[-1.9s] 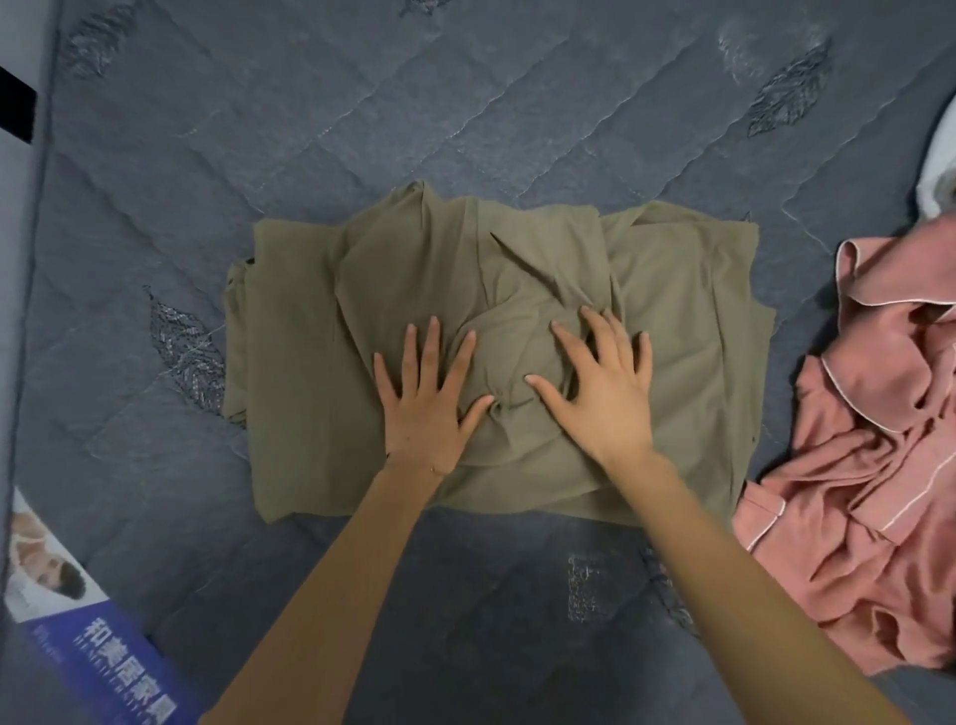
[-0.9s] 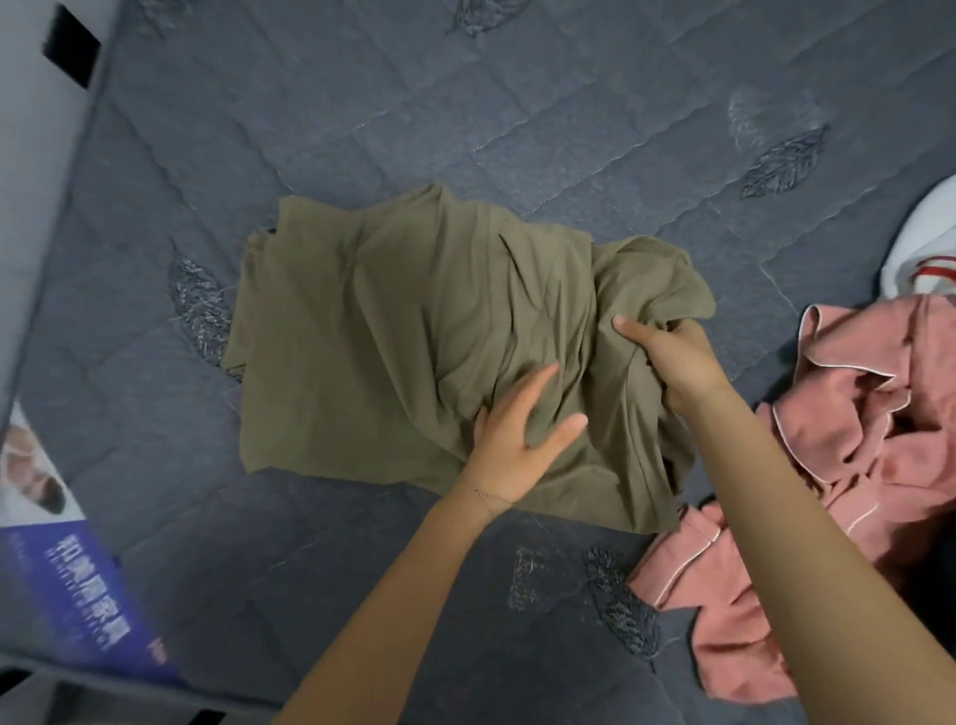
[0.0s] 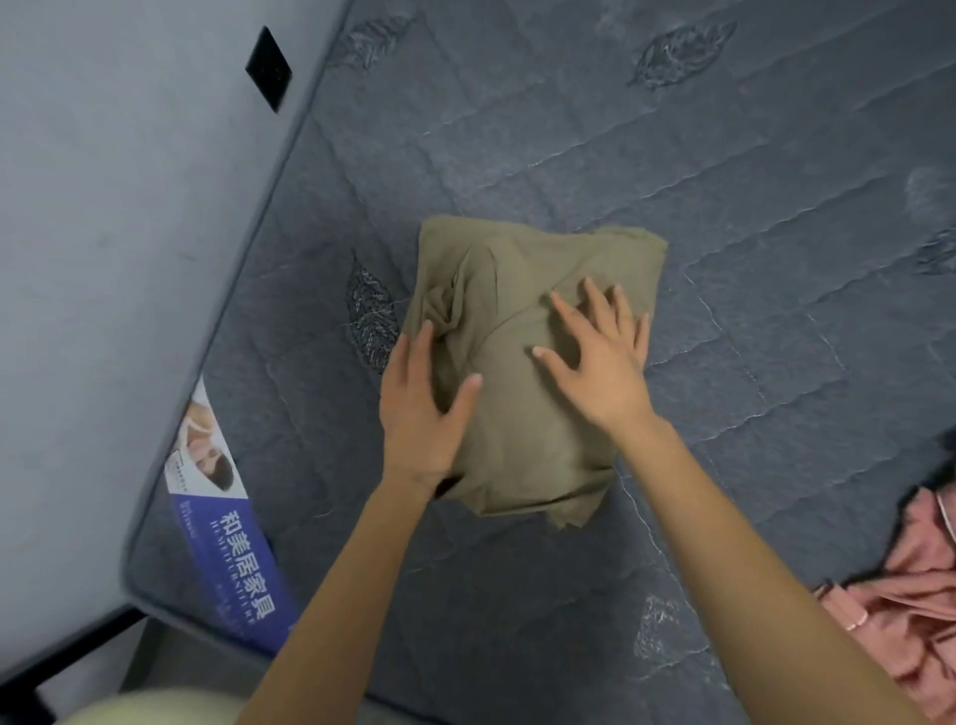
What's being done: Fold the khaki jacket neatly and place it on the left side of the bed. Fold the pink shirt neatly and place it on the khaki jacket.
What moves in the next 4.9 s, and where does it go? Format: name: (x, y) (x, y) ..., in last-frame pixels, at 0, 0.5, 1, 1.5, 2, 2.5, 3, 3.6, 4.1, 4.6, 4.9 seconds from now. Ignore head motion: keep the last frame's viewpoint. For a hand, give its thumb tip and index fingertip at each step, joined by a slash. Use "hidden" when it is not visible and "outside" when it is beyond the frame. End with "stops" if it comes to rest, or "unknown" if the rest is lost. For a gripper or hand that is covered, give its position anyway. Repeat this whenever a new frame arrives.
khaki jacket: (523, 363) (516, 367) (531, 378) (502, 410) (499, 414) (370, 447) (336, 510) (352, 510) (285, 505) stops
left hand: (476, 370)/(427, 322) (468, 431)/(414, 383) (405, 423)/(394, 409) (388, 431)/(309, 430) (416, 463)/(398, 446) (188, 461)/(170, 439) (182, 499)/(178, 470) (211, 497)/(155, 450) (475, 565)/(450, 478) outside/(815, 601) (954, 693)/(925, 570)
right hand: (537, 345)/(556, 292) (570, 302)/(641, 231) (633, 367)/(659, 357) (610, 429)/(705, 393) (573, 415)/(590, 388) (424, 521)/(436, 492) (354, 579)/(361, 577) (380, 556)/(464, 524) (551, 603)/(630, 528) outside outside

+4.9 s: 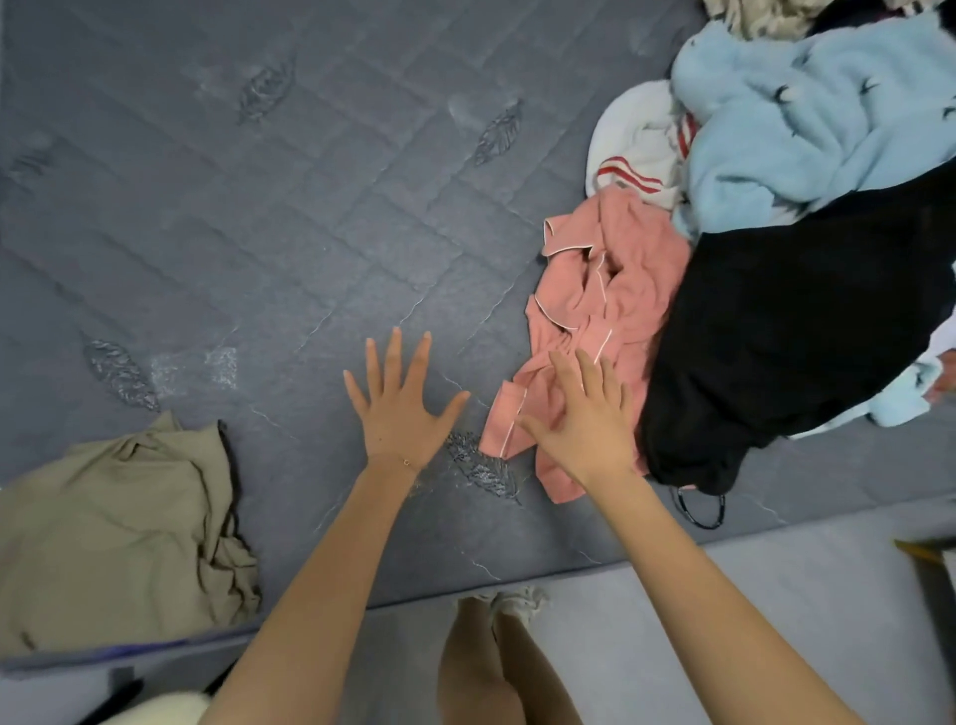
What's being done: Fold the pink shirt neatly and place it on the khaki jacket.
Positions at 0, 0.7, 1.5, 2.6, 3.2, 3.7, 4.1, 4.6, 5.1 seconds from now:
pink shirt: (597, 314) (597, 314) (597, 335) (495, 353) (429, 385) (402, 360) (419, 375) (414, 382) (399, 350)
left hand: (463, 391)/(424, 335) (540, 360)/(510, 311) (576, 307)/(563, 312) (358, 307)/(363, 297) (272, 340)/(276, 329) (236, 304)/(248, 306) (285, 361)/(286, 365) (312, 346)/(312, 351) (235, 330)/(244, 335)
right hand: (524, 413)/(558, 347) (597, 363)/(643, 308) (596, 293)/(612, 258) (439, 271)/(463, 251) (404, 327)/(411, 342) (436, 257)/(442, 279) (420, 297)/(428, 267) (418, 320)/(423, 329) (436, 217)/(441, 244)

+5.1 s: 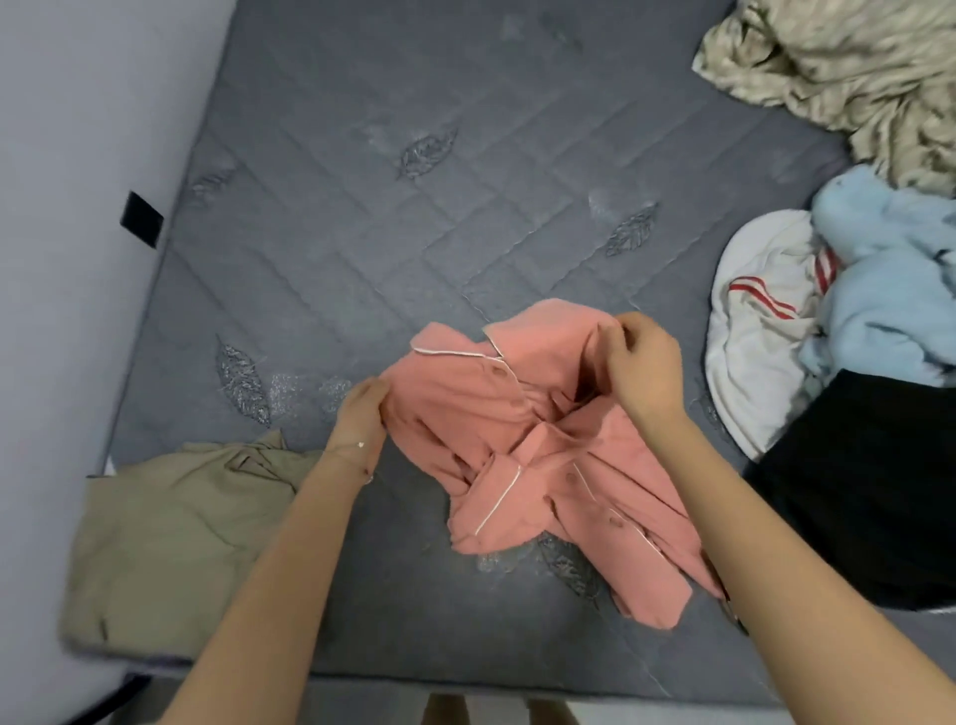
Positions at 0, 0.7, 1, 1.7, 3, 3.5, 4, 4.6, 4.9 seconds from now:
pink shirt: (545, 441) hidden hidden (585, 554) (483, 432) (487, 439) (454, 419) (447, 402) (420, 388)

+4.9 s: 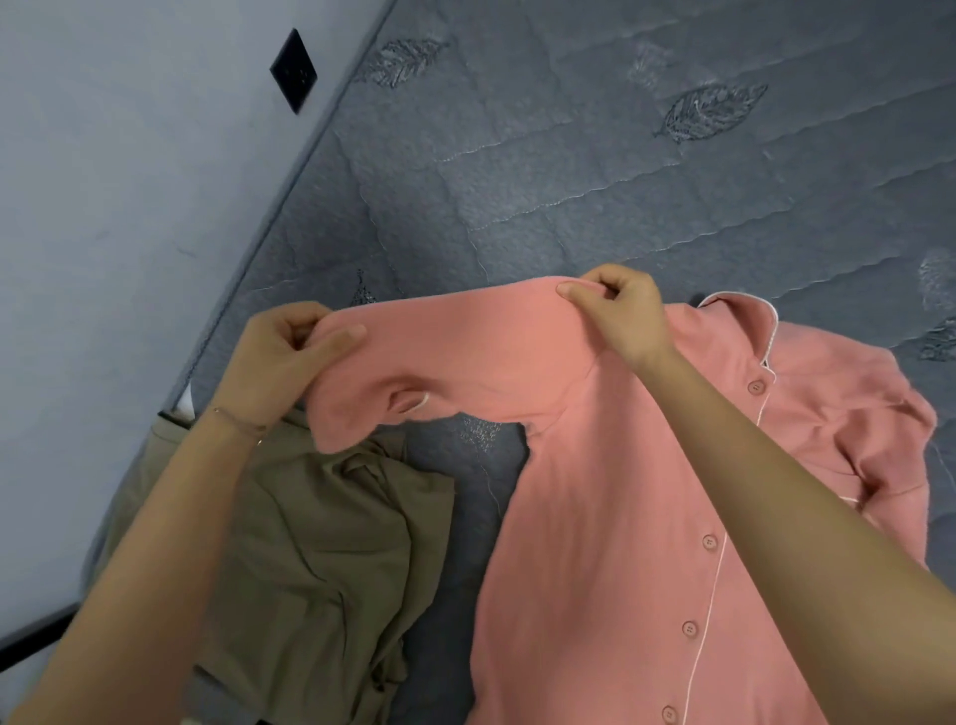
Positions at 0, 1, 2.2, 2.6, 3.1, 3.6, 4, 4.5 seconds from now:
pink shirt: (687, 523) (674, 534) (686, 530) (662, 538) (651, 515) (681, 537) (696, 552) (696, 552)
left hand: (368, 326)/(361, 337) (357, 419)/(310, 429) (330, 509)/(327, 506) (175, 438)/(166, 439) (151, 370)/(138, 360) (281, 382)/(256, 329) (441, 401)/(422, 344) (716, 479)/(705, 411)
right hand: (558, 287)/(570, 296) (363, 421)/(357, 337) (437, 519)/(405, 458) (360, 413)/(356, 403) (343, 366)/(357, 305) (386, 393)/(421, 325) (528, 412)/(579, 347) (806, 521)/(878, 476)

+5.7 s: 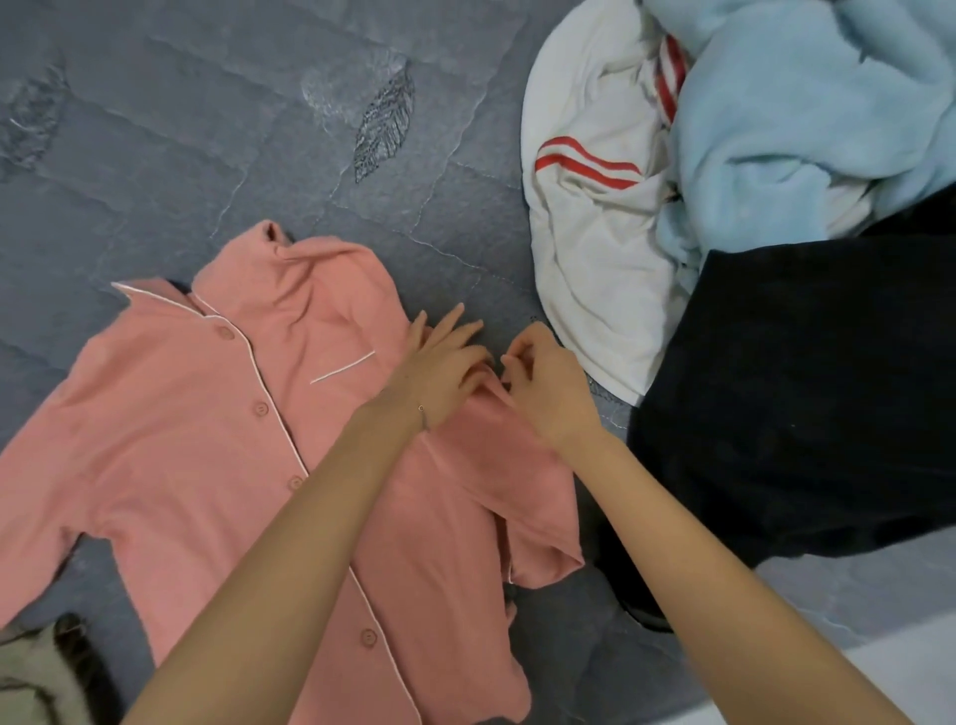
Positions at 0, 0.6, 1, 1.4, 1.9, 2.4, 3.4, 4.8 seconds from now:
pink shirt: (306, 478) (306, 502) (319, 494) (337, 469) (352, 452) (305, 476) (304, 497) (269, 501)
left hand: (485, 369)/(491, 362) (487, 282)/(497, 280) (517, 248)/(530, 244) (530, 216)/(539, 217) (676, 259)/(668, 241) (484, 284)/(488, 271) (50, 440)/(39, 474) outside
right hand: (508, 357)/(512, 356) (538, 386)/(588, 414) (626, 396)/(666, 414) (754, 423)/(760, 425) (821, 286)/(801, 295) (578, 269)/(589, 215) (265, 318)/(294, 314) outside

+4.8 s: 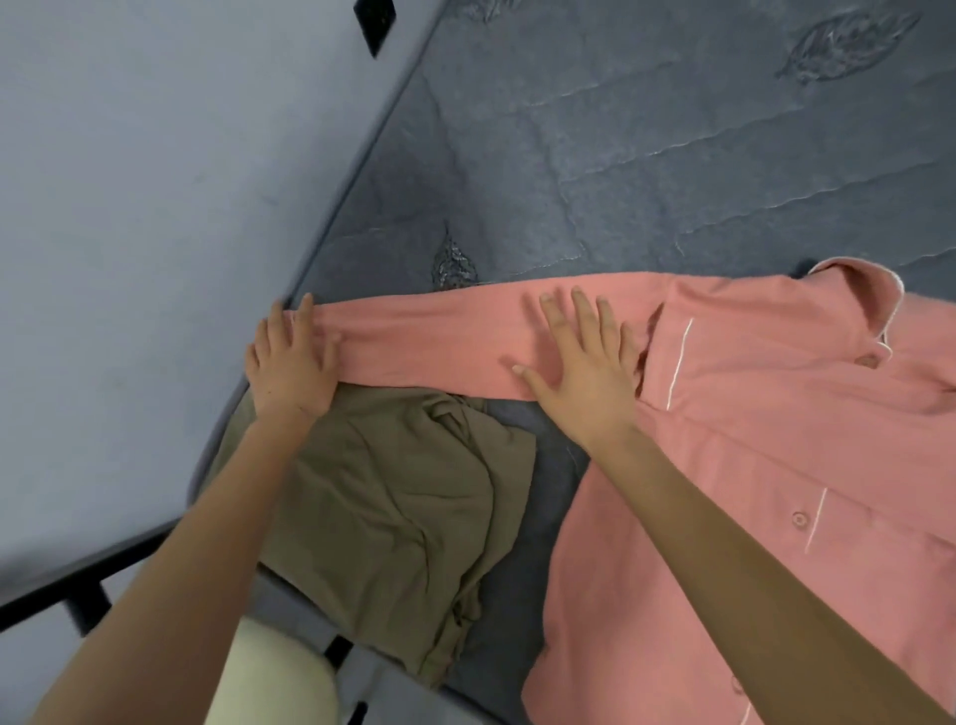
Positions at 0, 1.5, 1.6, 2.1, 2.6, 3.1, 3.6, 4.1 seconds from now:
pink shirt: (777, 516) (804, 542) (800, 546) (793, 536) (775, 534) (775, 534) (783, 542) (815, 550)
left hand: (333, 335)/(301, 297) (709, 377)/(716, 335) (752, 383)/(762, 338) (837, 446)/(849, 397) (831, 485)/(858, 432) (689, 638)/(693, 577) (566, 688)/(546, 630) (630, 667)/(640, 706)
right hand: (515, 360)/(548, 291) (786, 352)/(804, 393) (857, 370)/(879, 414) outside (896, 514)/(933, 460) (803, 694)/(842, 633) outside outside

